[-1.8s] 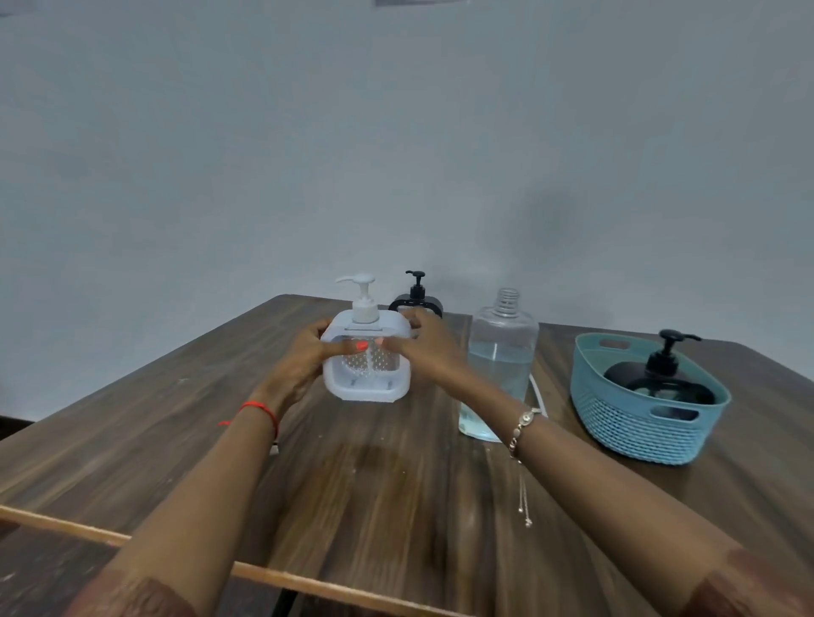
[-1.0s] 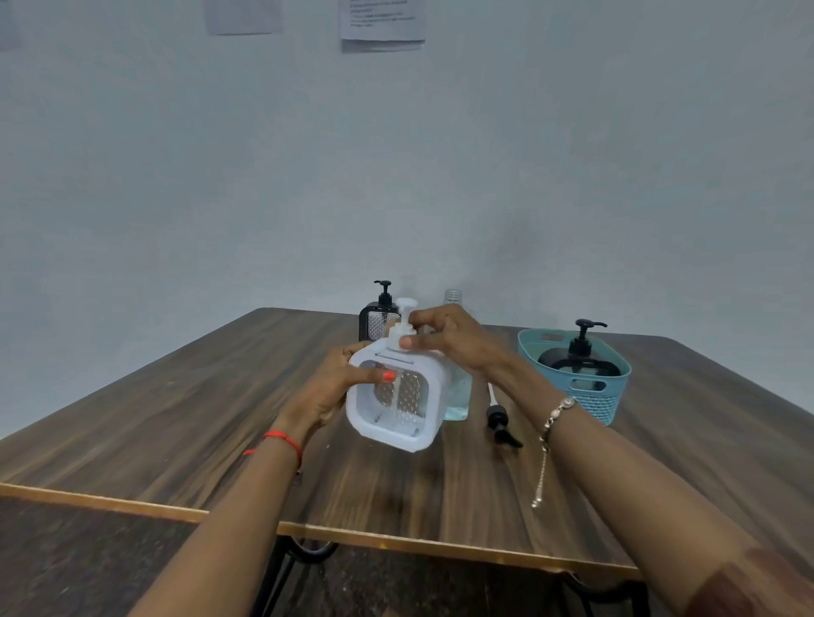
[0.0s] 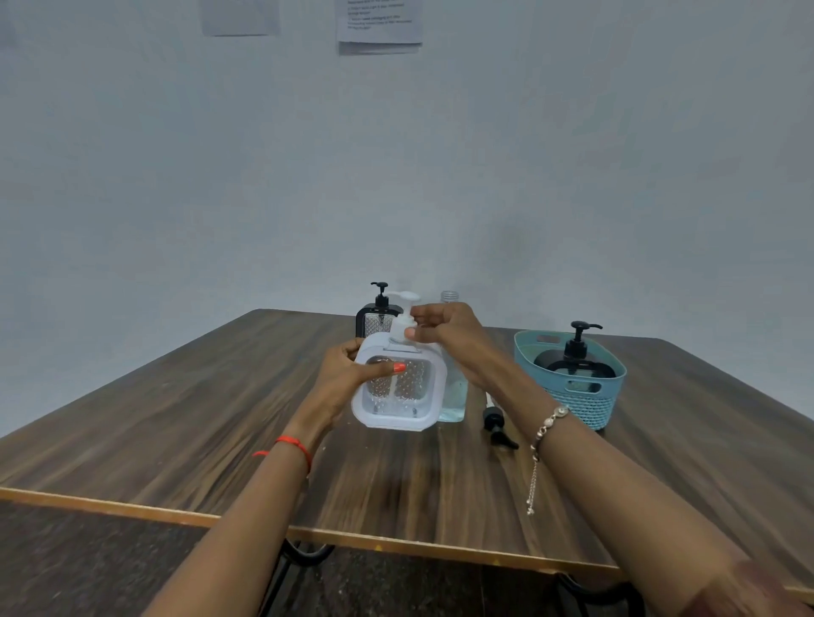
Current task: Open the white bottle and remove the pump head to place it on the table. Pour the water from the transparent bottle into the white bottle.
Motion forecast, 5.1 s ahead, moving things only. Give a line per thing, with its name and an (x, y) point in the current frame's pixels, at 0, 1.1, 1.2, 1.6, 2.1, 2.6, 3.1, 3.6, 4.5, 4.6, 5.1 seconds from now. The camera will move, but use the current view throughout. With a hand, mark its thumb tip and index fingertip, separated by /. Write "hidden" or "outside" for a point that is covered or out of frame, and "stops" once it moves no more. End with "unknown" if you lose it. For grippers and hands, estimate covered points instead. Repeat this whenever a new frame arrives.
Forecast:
white square dispenser bottle: (399, 382) (341, 372) (343, 371) (349, 371) (358, 371) (365, 370) (376, 364) (408, 347) (423, 356) (423, 355) (424, 362)
white pump head: (404, 319) (403, 410) (398, 428) (384, 438) (342, 427) stops
tall transparent bottle: (454, 369) (454, 369) (454, 369) (454, 369) (454, 369) (444, 357) (459, 328) (496, 327) (519, 331) stops
left hand: (401, 372)/(389, 349) (345, 355)/(323, 344) (347, 353)/(326, 342) (355, 355)/(332, 345) (362, 357)/(343, 345) (368, 358)/(352, 349) (383, 349)/(365, 336) (421, 333)/(384, 312) (440, 352)/(398, 327) (441, 352)/(397, 328) (442, 358)/(397, 335)
right hand: (406, 335)/(408, 313) (412, 413)/(390, 398) (412, 427)/(387, 411) (415, 439)/(382, 411) (457, 359)/(466, 340) (430, 364)/(443, 339) (436, 328)/(464, 296) (477, 341)/(481, 279) (499, 356)/(490, 287) stops

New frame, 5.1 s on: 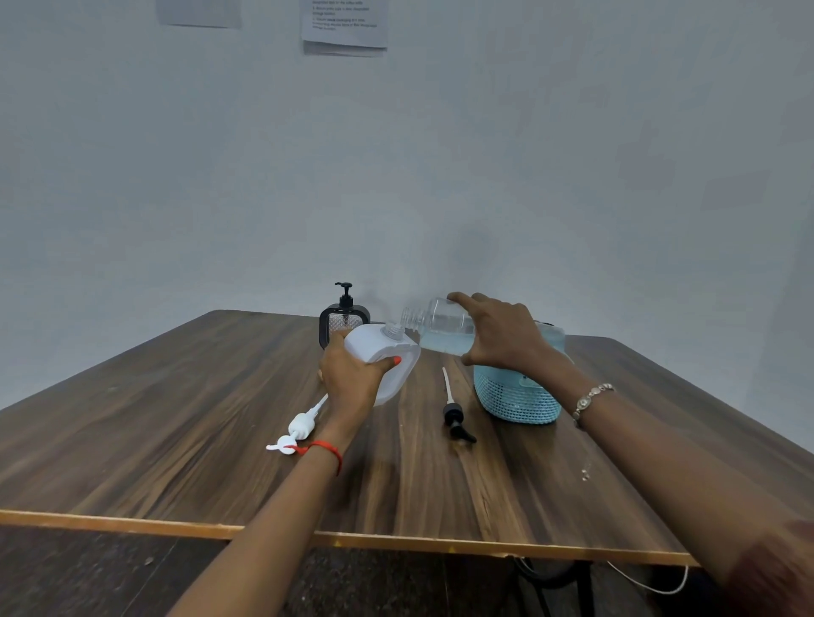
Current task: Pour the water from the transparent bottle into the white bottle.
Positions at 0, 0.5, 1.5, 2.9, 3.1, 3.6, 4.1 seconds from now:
white square dispenser bottle: (384, 360) (387, 365) (393, 370) (393, 375) stops
left hand: (402, 356)/(358, 334) (404, 359)/(363, 338) (408, 363)/(367, 341) (409, 369)/(368, 348) stops

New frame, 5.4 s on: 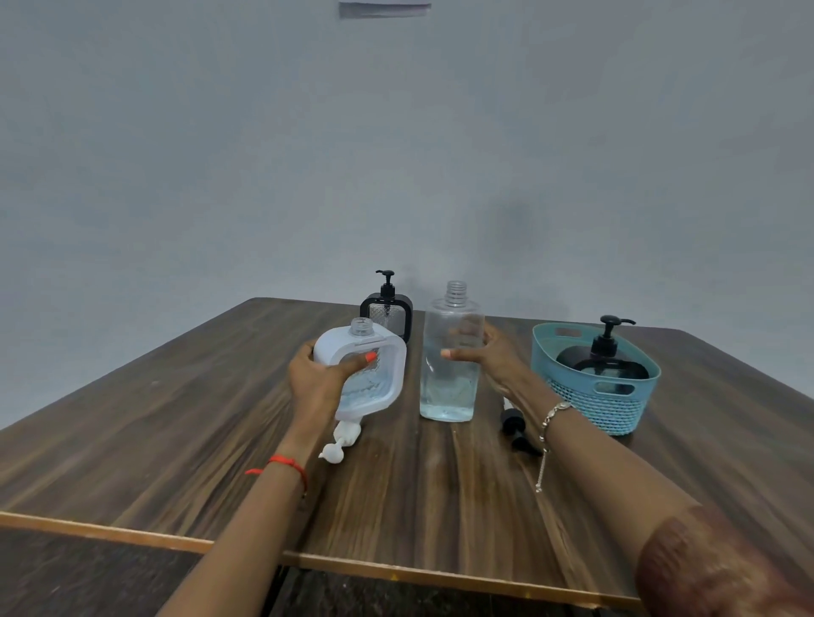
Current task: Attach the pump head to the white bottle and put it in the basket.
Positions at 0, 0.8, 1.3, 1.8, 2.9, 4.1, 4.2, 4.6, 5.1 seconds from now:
white square dispenser bottle: (361, 370) (326, 354) (368, 350) (448, 354) (494, 359) (503, 365) (502, 365) (495, 362) (517, 370)
white pump head: (346, 434) (344, 438) (445, 227) (486, 207) (498, 288) (505, 291) (506, 291) (498, 292) (528, 293)
tall transparent bottle: (452, 355) (481, 311) stops
left hand: (374, 353)/(340, 345) (338, 335)/(300, 328) (378, 334)/(350, 318) (463, 338)/(433, 314) (509, 338)/(484, 313) (512, 347)/(491, 325) (513, 348)/(489, 326) (511, 346)/(484, 322) (534, 348)/(506, 326)
right hand: (440, 359)/(449, 328) (360, 435)/(330, 425) (441, 231)/(441, 223) (482, 210)/(484, 206) (505, 299)/(492, 274) (478, 299)/(508, 304) (479, 304)/(507, 303) (483, 309)/(491, 290) (501, 297)/(512, 299)

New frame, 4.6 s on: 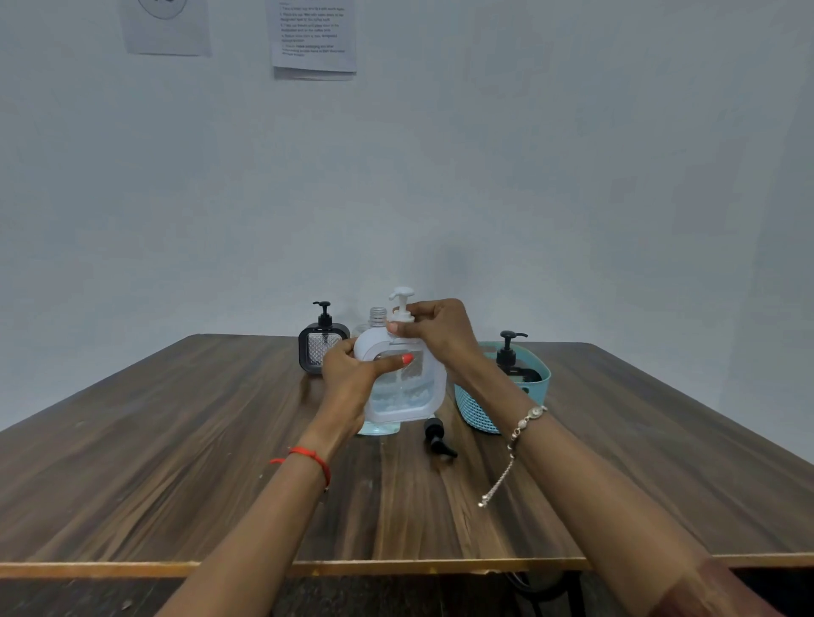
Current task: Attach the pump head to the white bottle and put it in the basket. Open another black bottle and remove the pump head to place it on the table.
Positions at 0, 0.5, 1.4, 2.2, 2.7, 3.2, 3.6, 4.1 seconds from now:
white square dispenser bottle: (402, 374) (423, 379) (491, 294) (488, 360) (491, 359) (482, 361) stops
white pump head: (401, 314) (424, 314) (490, 256) (494, 343) stops
left hand: (411, 358)/(390, 340) (433, 360)/(411, 343) (488, 276)/(475, 266) (485, 355)/(476, 362) (488, 354)/(477, 370) (440, 264)/(445, 265) (302, 300)/(289, 282) (323, 350)/(301, 343)
right hand: (388, 329)/(397, 314) (402, 318)/(413, 320) (506, 282)/(506, 257) (515, 358)/(510, 351) (532, 355)/(522, 357) (481, 246)/(472, 233) (320, 286)/(321, 262) (324, 352)/(362, 338)

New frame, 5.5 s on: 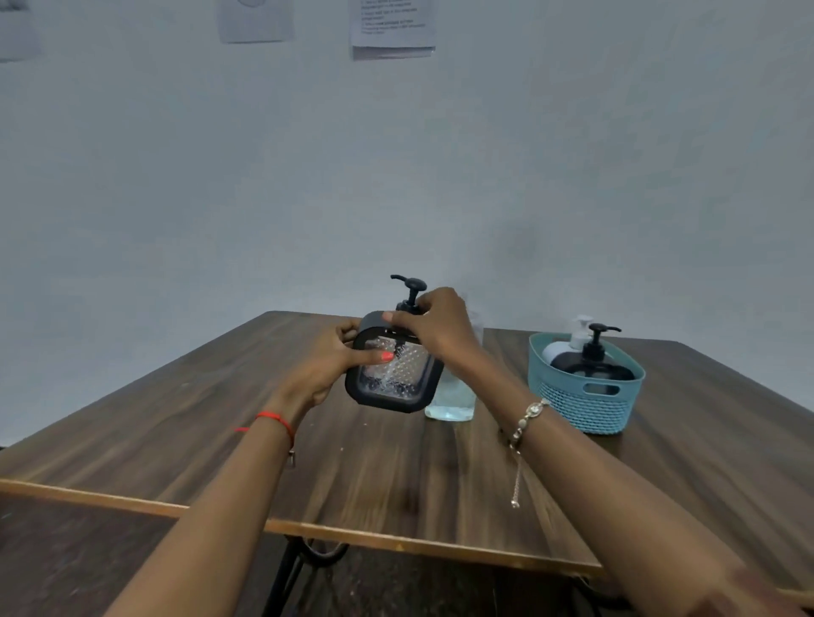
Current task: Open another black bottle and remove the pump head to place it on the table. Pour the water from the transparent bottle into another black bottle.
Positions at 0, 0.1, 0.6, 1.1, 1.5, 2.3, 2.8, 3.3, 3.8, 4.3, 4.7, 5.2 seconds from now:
tall transparent bottle: (454, 382) (454, 382) (454, 382) (454, 382) (454, 382) (454, 382) (454, 382) (453, 361) (479, 322) (532, 320) (554, 316) (554, 314)
black square dispenser bottle: (396, 364) (406, 377) (430, 387) (422, 382) (421, 385) (359, 360) (373, 358) (384, 356) (395, 353) (432, 349) (444, 347) (444, 349)
black pump head: (411, 302) (420, 312) (437, 324) (428, 317) (427, 321) (417, 419) (414, 437) stops
left hand: (388, 361)/(382, 330) (402, 377)/(393, 340) (424, 388)/(412, 357) (413, 376)/(404, 351) (414, 381)/(403, 355) (355, 350)/(334, 342) (372, 348)/(351, 339) (382, 348)/(365, 329) (397, 344)/(375, 327) (439, 344)/(407, 324) (454, 346)/(418, 322) (455, 349)/(419, 324)
right hand: (380, 312)/(406, 326) (394, 327)/(422, 337) (440, 339)/(431, 300) (420, 332)/(435, 317) (411, 336)/(420, 328) (425, 416)/(406, 407) (437, 420)/(410, 405) (440, 356)/(456, 328) (453, 315)/(483, 278) (510, 321)/(505, 261) (531, 320)/(508, 265) (531, 315)/(504, 266)

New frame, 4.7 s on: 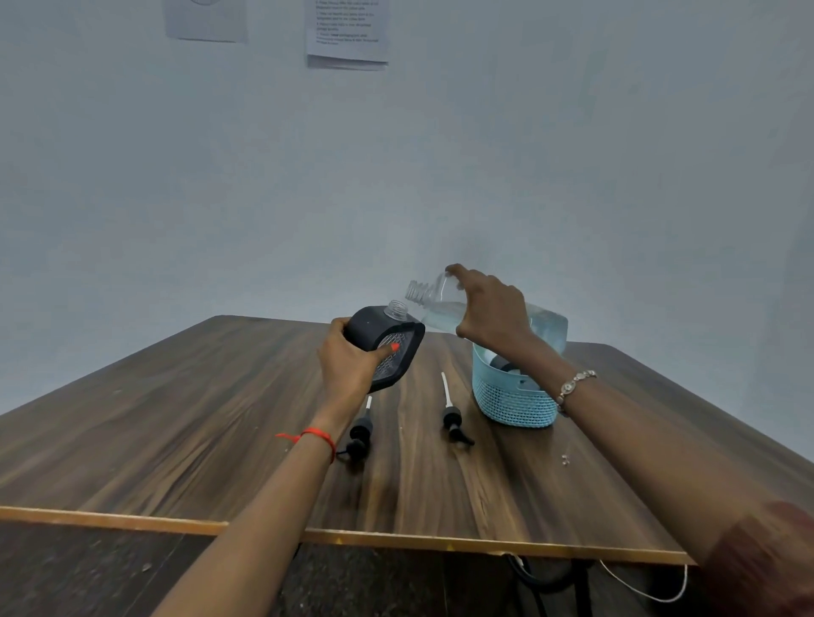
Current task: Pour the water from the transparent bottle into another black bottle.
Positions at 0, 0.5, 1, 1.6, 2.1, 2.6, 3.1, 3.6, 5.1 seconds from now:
tall transparent bottle: (490, 318) (486, 316) (482, 319) (496, 326) stops
black square dispenser bottle: (387, 347) (386, 349) (385, 353) (392, 361) (397, 365) stops
left hand: (396, 346)/(363, 324) (397, 349)/(364, 326) (396, 352)/(363, 329) (403, 359)/(370, 338) (409, 363)/(377, 341) (410, 363)/(377, 341) (411, 363)/(378, 342) (412, 365)/(378, 343) (407, 368)/(374, 346)
right hand: (467, 321)/(447, 270) (467, 317)/(443, 271) (466, 317)/(440, 273) (472, 325)/(445, 280) stops

